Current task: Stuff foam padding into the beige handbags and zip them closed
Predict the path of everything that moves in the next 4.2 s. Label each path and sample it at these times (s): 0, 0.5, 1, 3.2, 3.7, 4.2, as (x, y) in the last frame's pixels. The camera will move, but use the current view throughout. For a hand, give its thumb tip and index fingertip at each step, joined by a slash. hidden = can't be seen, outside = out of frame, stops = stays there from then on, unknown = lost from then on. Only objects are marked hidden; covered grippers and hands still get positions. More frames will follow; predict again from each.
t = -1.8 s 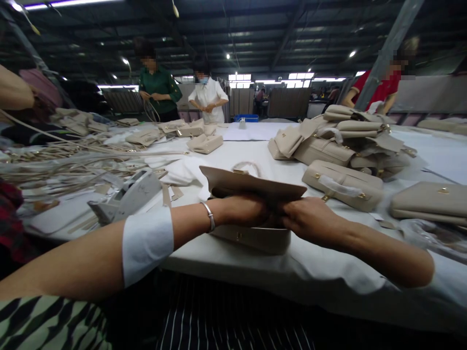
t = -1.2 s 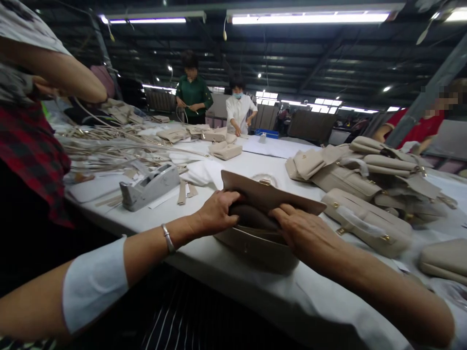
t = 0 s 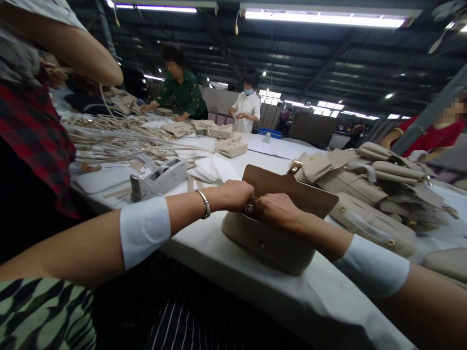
beige handbag: (276, 225) (272, 222) (262, 216) hidden (259, 207) (262, 206)
right hand: (255, 211)/(262, 214) (248, 208)/(252, 212) (240, 206)/(244, 211) unknown

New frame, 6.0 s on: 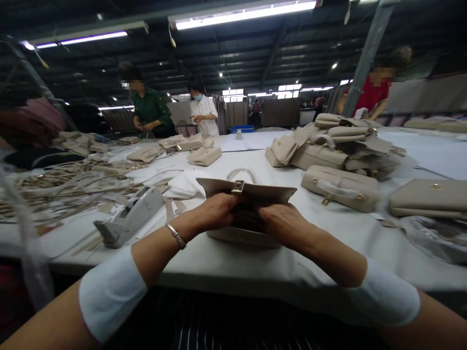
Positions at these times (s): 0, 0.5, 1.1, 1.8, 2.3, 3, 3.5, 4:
left hand: (238, 216)/(246, 209) (258, 215)/(262, 213) (257, 212)/(257, 214) (260, 213)/(262, 214) (263, 212)/(269, 206) (273, 206)/(268, 207) (264, 201)/(260, 201) (256, 199)/(252, 199)
right hand: (263, 219)/(257, 214) (280, 212)/(266, 207) (273, 209)/(266, 209) (269, 206)/(265, 203) (277, 203)/(270, 200) (274, 214)/(284, 218) (272, 212)/(283, 217) (275, 215)/(283, 220)

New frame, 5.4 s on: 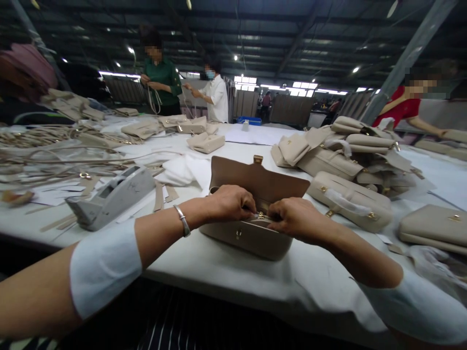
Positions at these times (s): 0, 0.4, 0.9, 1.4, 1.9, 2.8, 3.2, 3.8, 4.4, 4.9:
left hand: (252, 214)/(256, 215) (251, 215)/(255, 218) (256, 217)/(259, 209) (258, 211)/(259, 212) (261, 221)/(257, 222) (268, 219)/(268, 216) (265, 216)/(264, 213) (261, 224)/(259, 211) (253, 223)/(253, 217) (251, 206)/(246, 209)
right hand: (272, 225)/(276, 225) (271, 224)/(275, 225) (265, 222)/(264, 220) (266, 221)/(270, 221) (264, 219)/(268, 222) (269, 223)/(273, 223) (264, 221)/(271, 220) (261, 227)/(270, 225) (267, 233)/(273, 233) (260, 223)/(264, 226)

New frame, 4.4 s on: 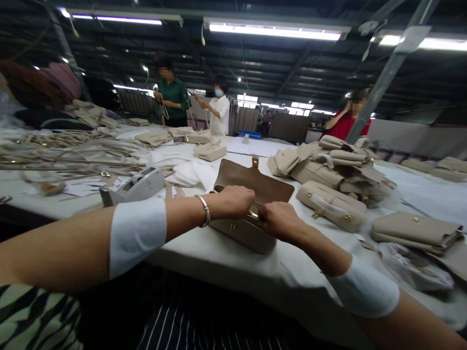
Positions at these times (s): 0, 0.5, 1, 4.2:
left hand: (247, 211)/(247, 208) (246, 197)/(243, 200) (241, 208)/(239, 210) (251, 220)/(251, 218)
right hand: (258, 220)/(263, 222) (253, 211)/(256, 216) (263, 212)/(262, 217) (263, 216)/(269, 209)

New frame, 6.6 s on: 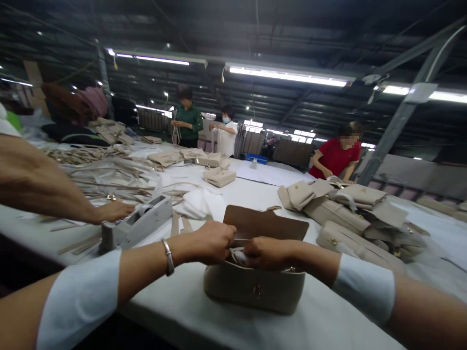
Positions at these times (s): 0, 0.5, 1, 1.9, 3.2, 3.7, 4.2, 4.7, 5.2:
beige handbag: (258, 264) (257, 265) (259, 270) (259, 262) (266, 269) (265, 270) (264, 272) (263, 264) (262, 269)
left hand: (225, 250)/(226, 250) (227, 260)/(225, 259) (232, 259)/(240, 258) (249, 264)/(243, 263) (307, 278)/(294, 274) unknown

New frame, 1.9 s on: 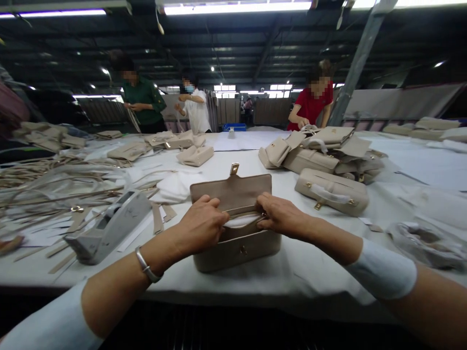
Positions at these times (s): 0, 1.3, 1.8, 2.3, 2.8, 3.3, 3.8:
left hand: (225, 228)/(219, 229) (279, 223)/(269, 223) unknown

